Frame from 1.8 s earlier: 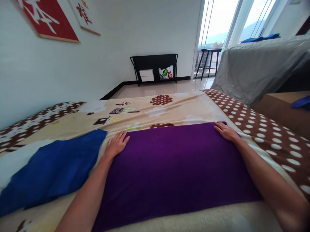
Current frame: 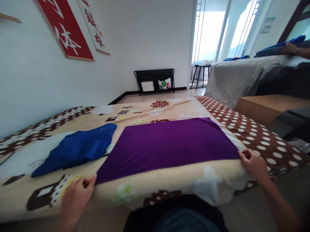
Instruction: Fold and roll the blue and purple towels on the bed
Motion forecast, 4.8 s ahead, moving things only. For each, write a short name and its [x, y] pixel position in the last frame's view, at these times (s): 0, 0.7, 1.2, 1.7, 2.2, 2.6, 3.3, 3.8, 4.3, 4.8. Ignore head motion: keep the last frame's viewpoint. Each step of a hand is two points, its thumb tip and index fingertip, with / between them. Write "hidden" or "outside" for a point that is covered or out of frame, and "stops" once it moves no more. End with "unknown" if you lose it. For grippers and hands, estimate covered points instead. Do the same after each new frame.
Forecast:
left hand: [95, 177]/[89, 186] [84, 181]/[83, 189] [77, 187]/[76, 195] [77, 189]/[75, 195] [170, 157]/[171, 146] [110, 178]/[112, 166] [144, 149]/[144, 141] [162, 142]/[162, 135] [127, 134]/[125, 130] [135, 132]/[134, 129]

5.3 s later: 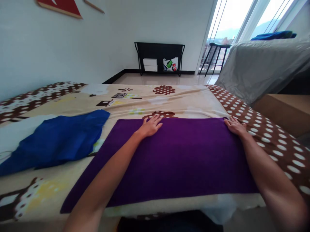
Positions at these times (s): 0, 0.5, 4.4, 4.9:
purple towel: [170, 156] [170, 156] [179, 105] [173, 97]
left hand: [161, 124]/[162, 118] [178, 123]/[179, 119] unknown
right hand: [224, 121]/[225, 120] [219, 130]/[218, 121] unknown

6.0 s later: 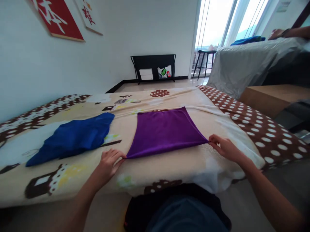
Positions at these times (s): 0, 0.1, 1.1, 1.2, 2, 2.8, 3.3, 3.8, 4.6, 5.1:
purple towel: [165, 131] [164, 135] [167, 138] stops
left hand: [123, 160]/[126, 161] [122, 164]/[125, 165] [164, 147]/[166, 135] [165, 148]/[167, 137] [153, 135]/[154, 127] [160, 121]/[159, 117] [147, 120]/[143, 117] [164, 137]/[165, 129] [135, 179]/[141, 165] [125, 175]/[133, 167]
right hand: [210, 145]/[210, 144] [212, 150]/[211, 150] [169, 146]/[166, 136] [168, 147]/[166, 138] [168, 130]/[166, 123] [161, 123]/[161, 118] [181, 117]/[183, 113] [167, 137]/[164, 130] [208, 167]/[201, 158] [214, 161]/[207, 156]

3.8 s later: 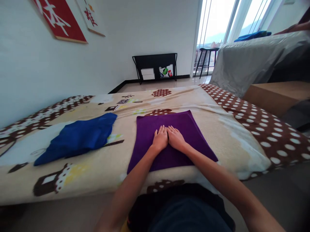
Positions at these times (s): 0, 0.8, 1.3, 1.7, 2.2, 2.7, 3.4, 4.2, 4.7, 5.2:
purple towel: [169, 137] [169, 137] [169, 140] stops
left hand: [166, 136]/[167, 129] [138, 178]/[144, 165] [128, 174]/[136, 166] [126, 178]/[134, 171] [120, 184]/[130, 178] [126, 176]/[128, 174] [129, 171]/[134, 169] [155, 168]/[164, 160] [163, 159]/[162, 159] [133, 169]/[133, 166]
right hand: [169, 136]/[166, 129] [211, 167]/[203, 158] [218, 161]/[210, 156] [221, 165]/[213, 160] [227, 170]/[218, 165] [219, 163]/[215, 159] [215, 158]/[213, 154] [191, 163]/[181, 156] [184, 156]/[182, 155] [210, 154]/[211, 153]

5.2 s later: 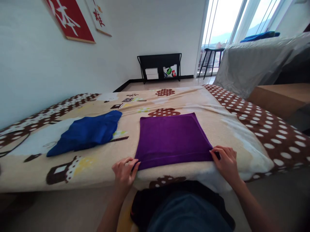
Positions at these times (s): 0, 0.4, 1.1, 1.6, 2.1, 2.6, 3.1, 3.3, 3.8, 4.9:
left hand: [137, 163]/[138, 160] [132, 166]/[136, 161] [132, 168]/[135, 165] [128, 172]/[131, 170] [162, 161]/[167, 154] [153, 168]/[156, 156] [152, 159]/[151, 149] [162, 160]/[165, 149] [148, 158]/[149, 147] [145, 161]/[150, 159]
right hand: [212, 152]/[213, 151] [216, 154]/[216, 152] [218, 161]/[214, 154] [225, 163]/[220, 160] [189, 157]/[183, 153] [200, 158]/[196, 151] [201, 151]/[200, 143] [193, 154]/[189, 148] [207, 149]/[206, 140] [206, 153]/[202, 152]

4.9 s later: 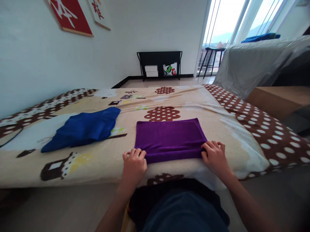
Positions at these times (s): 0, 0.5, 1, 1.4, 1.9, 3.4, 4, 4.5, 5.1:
left hand: [143, 158]/[148, 156] [157, 161]/[160, 150] [156, 151]/[159, 144] [168, 150]/[171, 141] [162, 147]/[165, 139] [141, 127]/[143, 122] [138, 157]/[145, 151] [136, 154]/[140, 153] [151, 158]/[153, 144]
right hand: [204, 151]/[200, 151] [192, 154]/[189, 145] [186, 147]/[183, 141] [177, 151]/[174, 143] [182, 145]/[180, 138] [198, 127]/[197, 121] [203, 149]/[196, 145] [202, 146]/[198, 146] [195, 154]/[191, 140]

